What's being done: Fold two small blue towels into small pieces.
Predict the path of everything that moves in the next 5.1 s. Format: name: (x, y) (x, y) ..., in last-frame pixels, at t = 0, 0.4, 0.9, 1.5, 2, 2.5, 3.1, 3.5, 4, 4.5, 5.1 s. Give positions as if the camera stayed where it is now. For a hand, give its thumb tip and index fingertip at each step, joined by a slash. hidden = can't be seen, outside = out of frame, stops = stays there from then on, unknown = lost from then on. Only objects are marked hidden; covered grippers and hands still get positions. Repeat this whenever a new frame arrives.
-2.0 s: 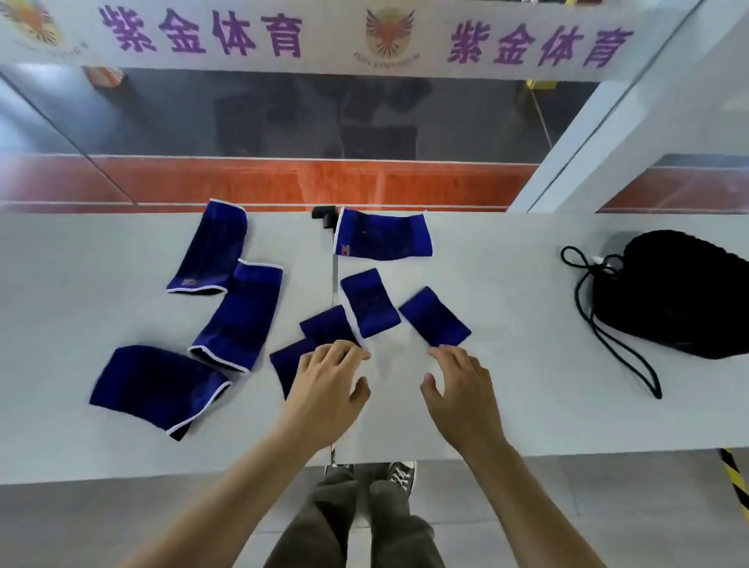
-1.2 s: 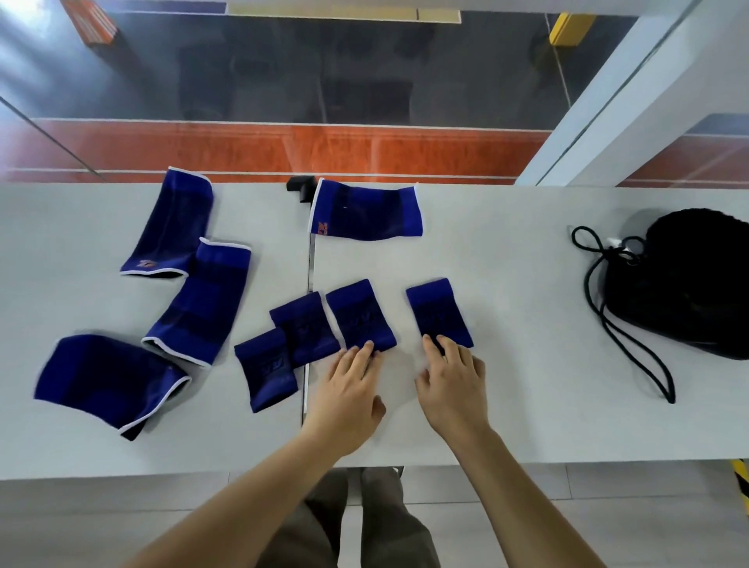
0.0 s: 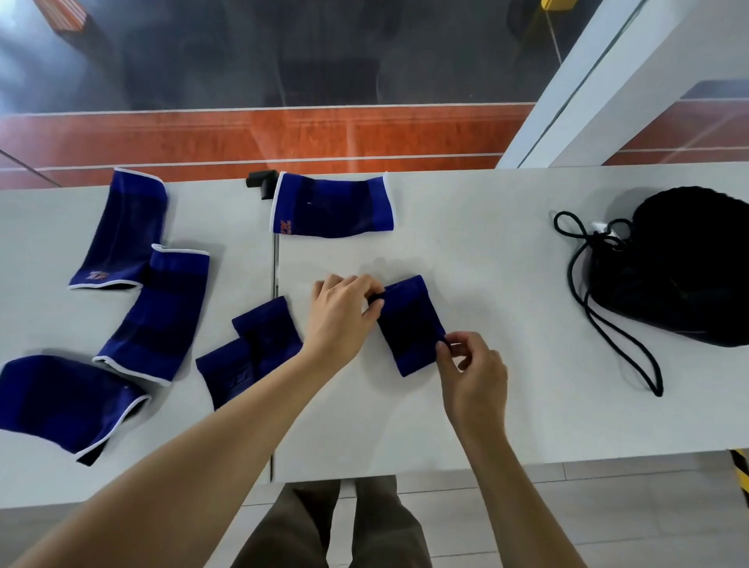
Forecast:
small blue towel: (407, 328) (415, 321) (416, 320) (400, 331) (397, 351) (400, 342) (397, 336) (428, 299) (440, 272) stops
small blue towel: (269, 331) (269, 331) (269, 331) (269, 331) (269, 331) (269, 331) (269, 331) (269, 331) (269, 331) (322, 332) (365, 335)
small blue towel: (227, 371) (227, 371) (227, 371) (227, 371) (227, 371) (227, 371) (227, 371) (227, 371) (227, 371) (227, 371) (251, 374)
left hand: (379, 298)/(380, 293) (384, 294)/(387, 290) (386, 289)/(384, 289) (393, 393)/(392, 358) (382, 385)/(390, 365) (388, 335)/(385, 321) (386, 330)/(383, 315) (410, 295)/(403, 289) (317, 352)/(308, 319) (340, 388)/(338, 350) (235, 379)/(231, 344)
right hand: (440, 344)/(446, 339) (444, 337)/(449, 334) (442, 338)/(450, 338) (418, 353)/(429, 353) (421, 391)/(413, 365) (421, 339)/(425, 328) (420, 346)/(416, 318) (437, 348)/(433, 306) (445, 318)/(446, 281) (377, 359)/(363, 329) (389, 377)/(384, 351)

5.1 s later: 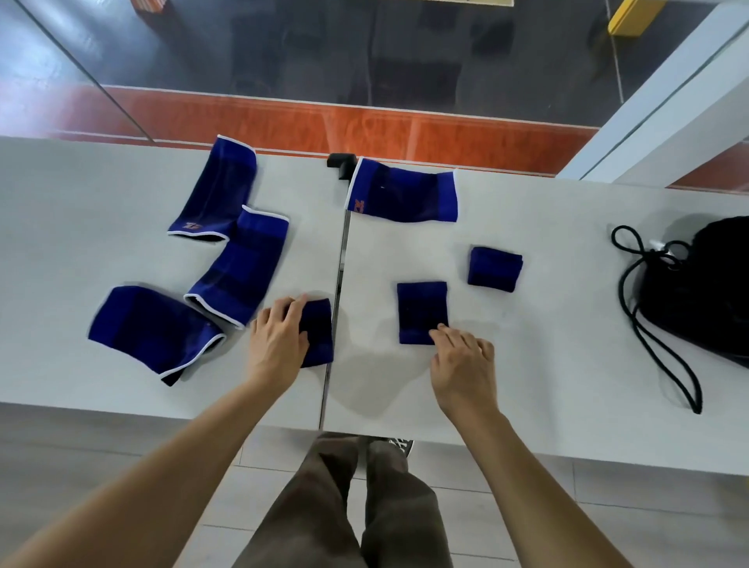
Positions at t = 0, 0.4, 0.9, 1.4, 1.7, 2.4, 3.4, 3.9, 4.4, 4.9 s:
small blue towel: (495, 268) (495, 268) (495, 268) (495, 268) (495, 268) (495, 268) (495, 268) (495, 268) (495, 268) (525, 269)
small blue towel: (314, 331) (368, 350) (428, 313) (428, 311) (428, 310) (424, 316) (429, 310) (425, 309) (434, 308) (447, 291)
left hand: (301, 333)/(300, 302) (355, 330)/(366, 322) (413, 289)/(420, 285) (415, 284)/(415, 283) (414, 286)/(414, 285) (408, 365)/(411, 329) (417, 299)/(420, 286) (410, 307)/(415, 281) (412, 331)/(427, 299) (442, 324)/(443, 281)
right hand: (439, 353)/(436, 330) (393, 359)/(396, 343) (452, 325)/(454, 324) (449, 322)/(452, 324) (446, 324)/(451, 324) (441, 328)/(448, 326) (450, 320)/(451, 293) (451, 333)/(455, 293) (467, 306)/(476, 277) (499, 311)/(520, 271)

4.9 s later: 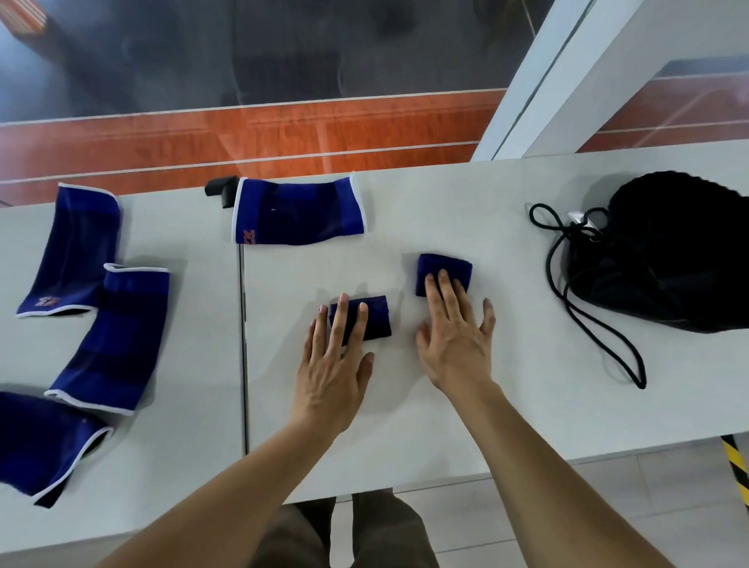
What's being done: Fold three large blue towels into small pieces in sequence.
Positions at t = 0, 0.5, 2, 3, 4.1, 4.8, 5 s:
small blue towel: (444, 273) (491, 274) (488, 280) stops
small blue towel: (362, 317) (414, 271) stops
large blue towel with white trim: (298, 211) (298, 211) (292, 322) (321, 326) (312, 342) stops
large blue towel with white trim: (117, 340) (117, 340) (117, 340) (121, 335) (186, 387) (163, 373) (201, 383)
left hand: (365, 353)/(355, 307) (415, 303)/(412, 258) (287, 383)/(291, 352) (185, 399)/(152, 375) (179, 476)/(192, 431) (159, 394)/(161, 378) (161, 394)/(164, 370)
right hand: (425, 324)/(438, 277) (466, 321)/(485, 277) (322, 367)/(323, 345) (343, 385)/(341, 349) (206, 457)/(230, 440) (158, 467)/(148, 456) (165, 488)/(168, 473)

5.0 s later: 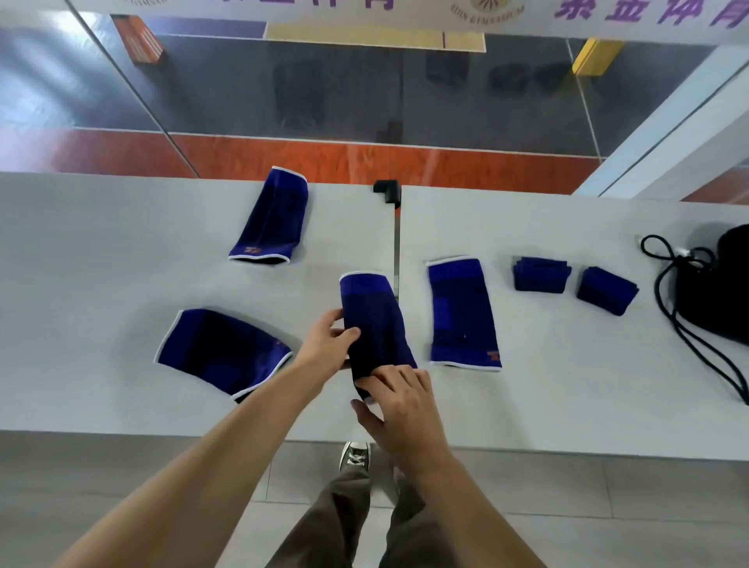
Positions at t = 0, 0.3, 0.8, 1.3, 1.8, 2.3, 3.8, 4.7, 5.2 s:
large blue towel with white trim: (378, 328) (375, 348) (384, 359) (403, 334) (468, 306) (474, 305) (474, 314) (476, 314) (470, 312)
left hand: (354, 329)/(351, 313) (339, 320)/(338, 295) (349, 322)/(346, 302) (371, 286)/(369, 285) (452, 253)/(452, 248) (453, 256)/(453, 254) (448, 265)/(464, 254) (445, 259)/(451, 260) (452, 286)/(440, 286)
right hand: (361, 397)/(362, 386) (414, 393)/(421, 384) (420, 388)/(428, 381) (457, 368)/(456, 369) (503, 351)/(499, 358) (510, 340)/(509, 347) (499, 338)/(499, 327) (501, 353)/(508, 345) (490, 352)/(498, 347)

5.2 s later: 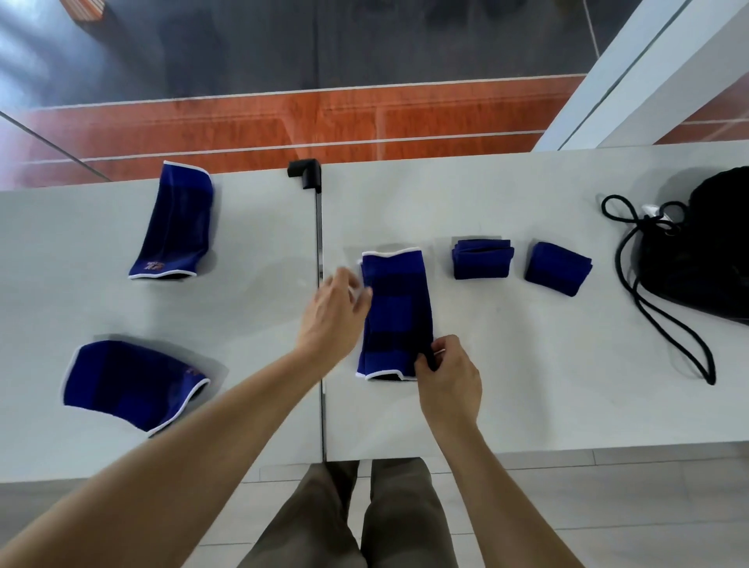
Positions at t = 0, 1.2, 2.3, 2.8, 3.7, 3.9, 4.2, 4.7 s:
large blue towel with white trim: (132, 383) (132, 383) (186, 350) (179, 341) (255, 332) (267, 306) (264, 301) (269, 292)
large blue towel with white trim: (174, 223) (174, 223) (174, 223) (174, 223) (174, 223) (174, 223) (174, 222) (181, 327)
left hand: (369, 289)/(358, 289) (399, 369)/(393, 313) (208, 418)/(207, 380) (195, 389)/(204, 376) (234, 416)/(242, 386) (212, 354)/(218, 318) (192, 297)/(179, 261) (202, 391)/(209, 359)
right hand: (421, 355)/(430, 349) (429, 372)/(430, 321) (230, 405)/(228, 367) (230, 375)/(234, 373) (261, 392)/(274, 357) (273, 370)/(285, 334) (271, 351)/(287, 329) (255, 354)/(262, 334)

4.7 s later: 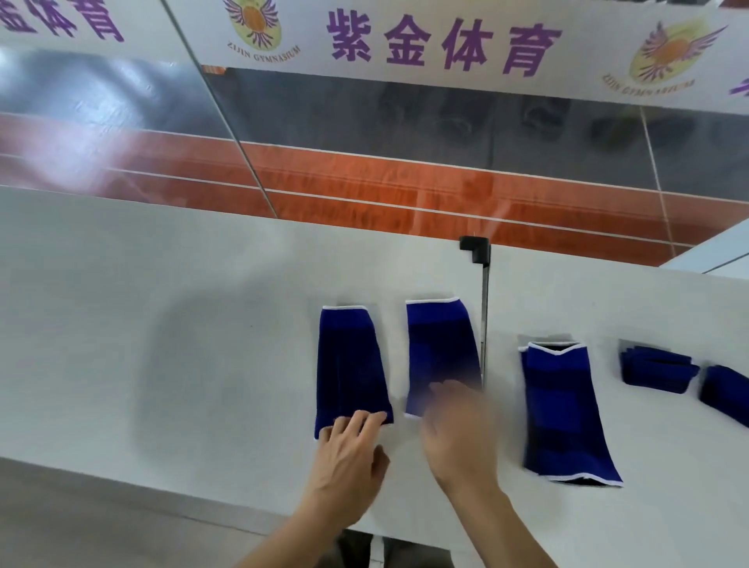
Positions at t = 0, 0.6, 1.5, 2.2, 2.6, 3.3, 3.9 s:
large blue towel with white trim: (351, 369) (350, 404) (395, 392) (445, 359) (443, 361) (439, 356) (424, 383)
left hand: (378, 442)/(382, 409) (323, 361)/(326, 338) (335, 344)/(344, 335) (441, 298)/(462, 288) (438, 296)/(447, 296) (415, 319)/(400, 306) (387, 411)/(389, 400)
right hand: (425, 415)/(431, 396) (381, 454)/(396, 429) (432, 431)/(425, 417) (484, 416)/(487, 414) (480, 413)/(486, 413) (472, 392)/(487, 396) (454, 428)/(462, 433)

